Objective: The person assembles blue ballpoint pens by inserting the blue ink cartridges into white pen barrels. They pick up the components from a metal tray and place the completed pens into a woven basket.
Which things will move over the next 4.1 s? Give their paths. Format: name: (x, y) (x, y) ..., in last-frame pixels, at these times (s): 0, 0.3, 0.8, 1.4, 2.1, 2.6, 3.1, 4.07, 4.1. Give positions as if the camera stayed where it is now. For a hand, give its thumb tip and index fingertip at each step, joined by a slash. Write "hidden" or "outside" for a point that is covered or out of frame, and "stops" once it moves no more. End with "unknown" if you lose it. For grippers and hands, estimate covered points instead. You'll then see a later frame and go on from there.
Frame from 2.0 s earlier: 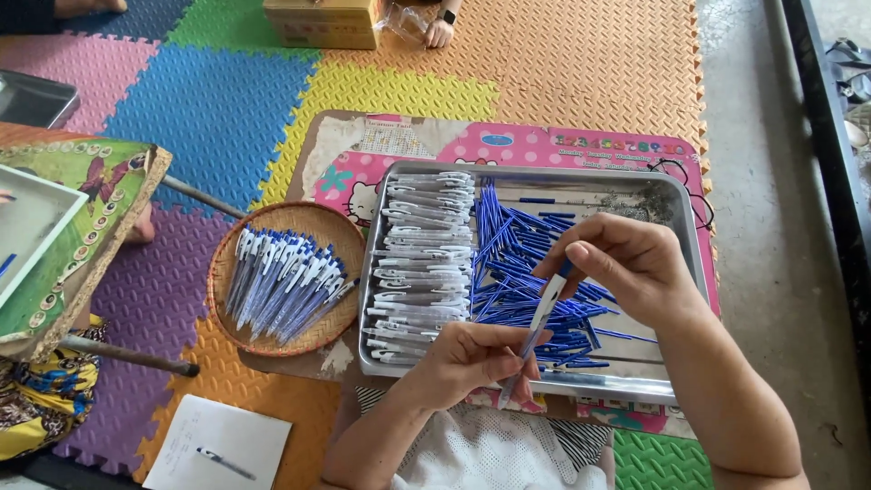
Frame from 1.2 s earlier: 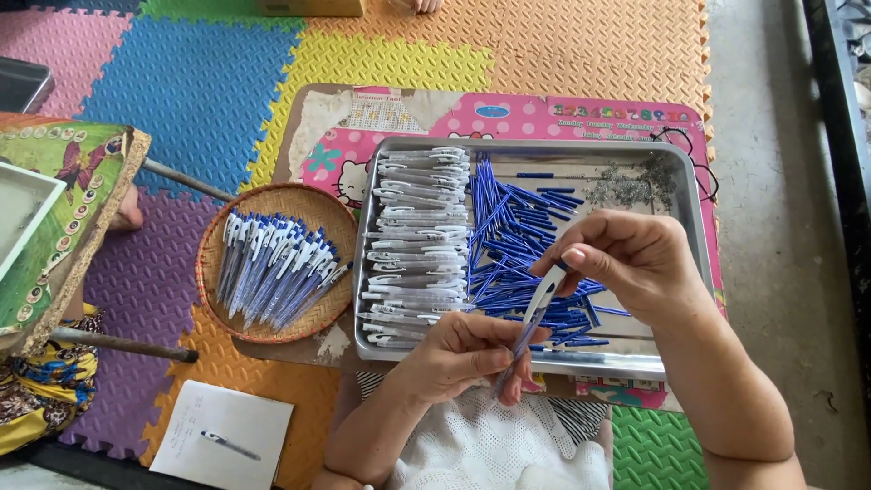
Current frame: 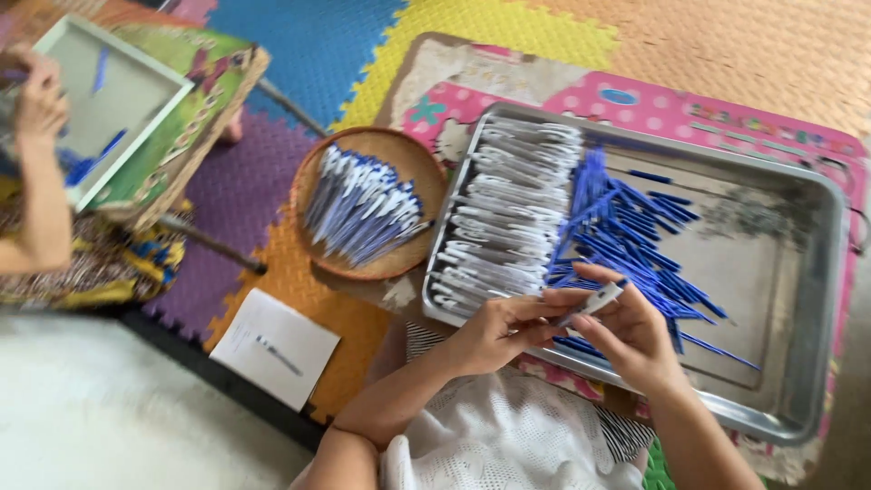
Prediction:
white and clear pen with blue button: (584, 308) (569, 343) (574, 335) hidden hidden hidden hidden hidden hidden
thin blue ink cartridge: hidden hidden hidden hidden hidden (717, 335) (717, 331) (753, 350) (760, 355)
left hand: (553, 328)/(574, 305) (535, 353)/(558, 332) (540, 355)/(558, 336) (416, 246)/(408, 220) (574, 406)/(582, 349) (571, 407)/(575, 367) (549, 363)/(564, 327) (677, 242)/(688, 232) (683, 240)/(690, 229)
right hand: (583, 322)/(578, 266) (611, 329)/(568, 326) (570, 346)/(572, 308) (647, 333)/(653, 313) (554, 404)/(563, 395) (557, 407)/(556, 396) (655, 343)/(652, 328) (708, 353)/(722, 342) (711, 358)/(725, 348)

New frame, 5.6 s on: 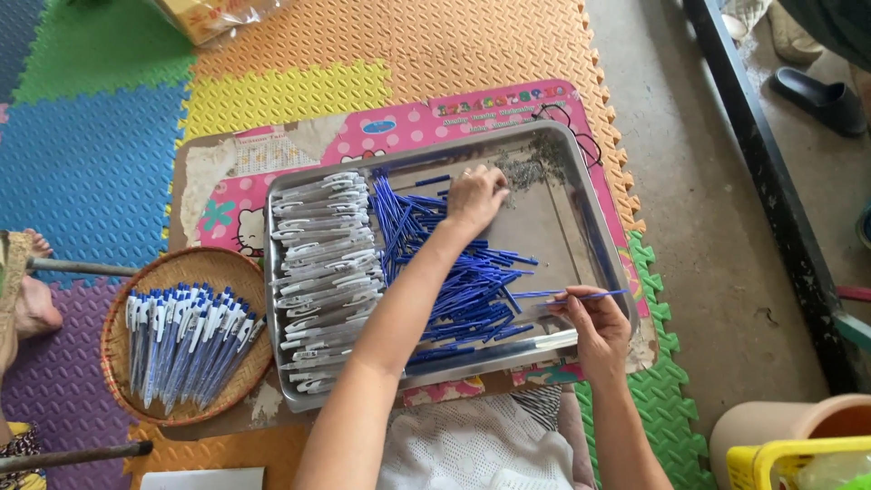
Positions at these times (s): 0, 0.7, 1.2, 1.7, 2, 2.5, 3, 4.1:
thin blue ink cartridge: (587, 295) (585, 304) (526, 335) (502, 345) (496, 348) (484, 376) (540, 326) (466, 322)
left hand: (509, 196)/(501, 189) (523, 195)/(532, 190) (468, 348)/(476, 338) (456, 359)/(460, 349) (453, 360)/(455, 352) (458, 379)/(451, 375) (431, 349)/(430, 326) (364, 314)/(366, 297)
right hand: (572, 302)/(568, 292) (577, 303)/(569, 297) (530, 336)/(516, 328) (497, 346)/(483, 341) (489, 350)/(479, 344) (492, 361)/(473, 365) (546, 324)/(528, 320) (469, 322)/(448, 312)

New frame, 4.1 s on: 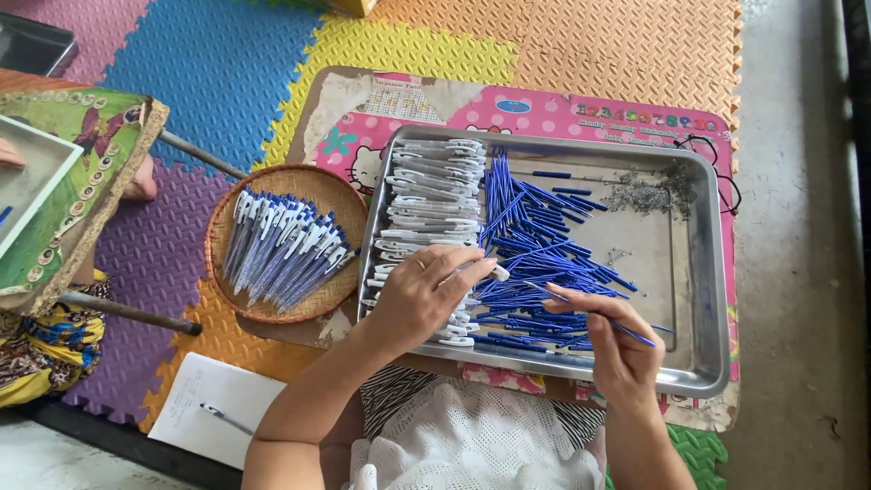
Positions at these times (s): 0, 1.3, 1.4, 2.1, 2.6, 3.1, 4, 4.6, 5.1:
white and clear pen barrel: (474, 267) (478, 333) (482, 336) (485, 333) (486, 332) (486, 334) (489, 332) (465, 339) (472, 306)
short dark blue pen plunger: hidden hidden hidden hidden hidden hidden hidden (515, 334) (563, 291)
left hand: (471, 275)/(490, 260) (478, 342)/(489, 325) (480, 344)/(492, 326) (478, 341)/(492, 321) (480, 341)/(493, 321) (483, 342)/(495, 322) (487, 343)/(500, 322) (471, 334)/(476, 318) (475, 322)/(481, 287)
right hand: (592, 317)/(570, 300) (589, 308)/(588, 293) (632, 299)/(629, 280) (641, 275)/(630, 262) (622, 255)/(617, 242) (615, 277)/(609, 261) (594, 255)/(579, 240) (521, 344)/(509, 332) (584, 289)/(569, 281)

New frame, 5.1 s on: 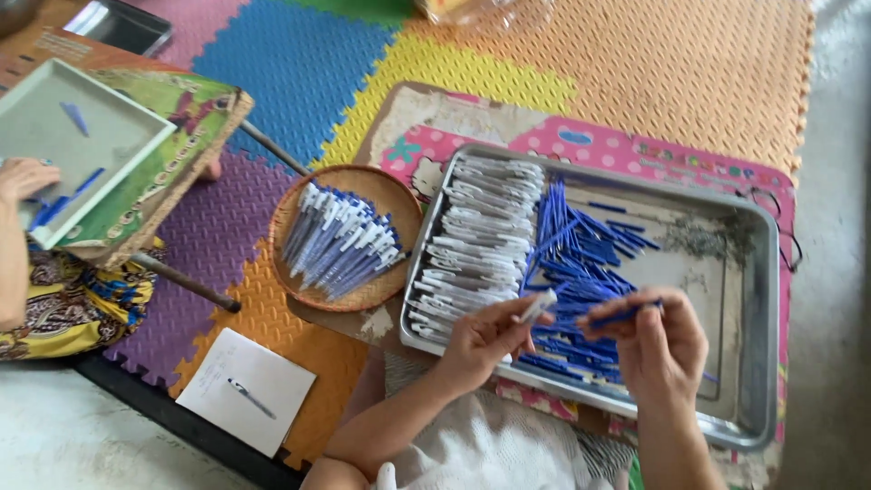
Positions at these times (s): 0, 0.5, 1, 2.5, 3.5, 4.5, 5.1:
white and clear pen barrel: (527, 317) (542, 339) (559, 348) (576, 336) (569, 373) (318, 235) hidden
short dark blue pen plunger: (623, 314) (618, 305) (609, 325) (603, 316) hidden hidden hidden
left hand: (527, 333)/(537, 300) (538, 361)/(554, 323) (553, 371)/(572, 335) (562, 360)/(576, 333) (550, 392)/(568, 362) (348, 236)/(340, 218) (584, 245)/(585, 247)
right hand: (645, 315)/(630, 305) (644, 301)/(629, 293) (608, 325)/(596, 319) (554, 348)/(565, 304) (559, 378)/(561, 351) (678, 356)/(692, 337) (675, 365)/(675, 352)

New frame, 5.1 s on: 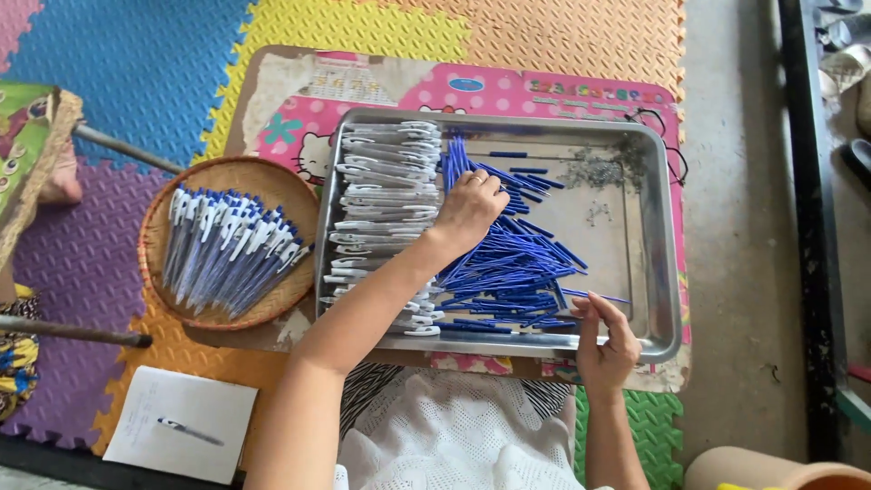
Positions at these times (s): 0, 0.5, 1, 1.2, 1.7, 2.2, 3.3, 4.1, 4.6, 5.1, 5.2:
thin blue ink cartridge: hidden hidden hidden hidden hidden hidden (587, 298) (547, 313) (534, 316) (580, 288) (583, 285)
left hand: (494, 201)/(496, 204) (545, 214)/(545, 214) (594, 210)/(590, 208) (591, 220)/(585, 212) (585, 199)/(584, 197) (589, 186)/(587, 182) (515, 318)/(521, 306) (515, 322)/(521, 308) (524, 331)/(515, 317) (395, 255)/(417, 234) (400, 250)/(416, 233)
right hand: (591, 306)/(588, 295) (589, 309)/(583, 297) (585, 312)/(580, 299) (584, 312)/(578, 299) (582, 283)/(580, 267) (545, 266)/(542, 251) (599, 301)/(577, 294) (562, 314)/(540, 309) (548, 310)/(535, 302) (574, 284)/(566, 277) (575, 282)/(567, 277)

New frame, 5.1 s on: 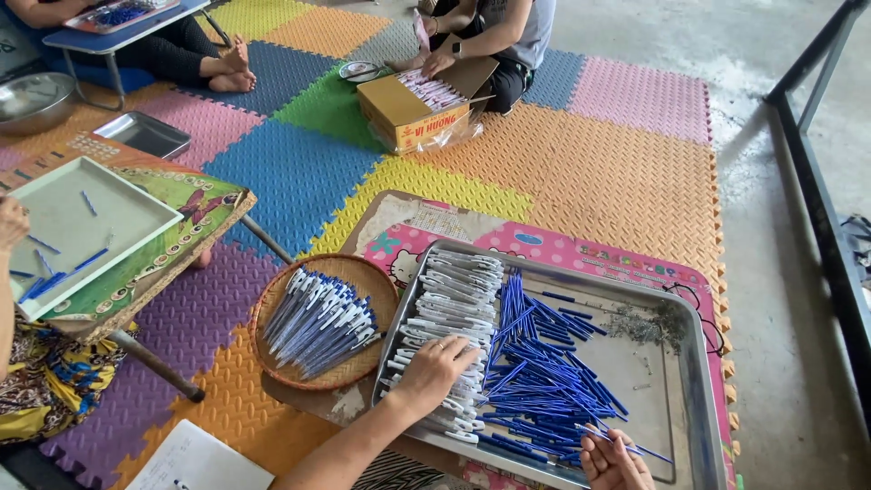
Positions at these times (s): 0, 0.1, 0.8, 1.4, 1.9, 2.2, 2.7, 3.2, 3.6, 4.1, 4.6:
white and clear pen barrel: hidden hidden (450, 323) (485, 337) (512, 354) (538, 420) (537, 440) (496, 418) (503, 436) (494, 408) (528, 397)
thin blue ink cartridge: (625, 444) (627, 442) (627, 443) (599, 415) (589, 395) (591, 407) hidden hidden hidden hidden hidden
short dark blue pen plunger: hidden hidden hidden hidden hidden hidden hidden hidden hidden (596, 345) (569, 418)
left hand: (452, 364)/(477, 349) (458, 361)/(475, 348) (460, 334)/(479, 315) (449, 306)/(442, 294) (476, 329)/(463, 320) (510, 427)/(523, 414) (521, 456)/(534, 445) (491, 445)/(499, 425) (496, 465)/(509, 438) (496, 437)/(508, 412) (528, 423)/(541, 395)
right hand: (618, 438)/(610, 429) (619, 437)/(611, 429) (621, 443)/(612, 432) (606, 425)/(596, 414) (598, 402)/(585, 392) (595, 413)/(609, 380) (558, 444)/(558, 411) (646, 401)/(639, 388) (590, 347)/(593, 340) (607, 365)/(602, 350) (566, 431)/(559, 414)

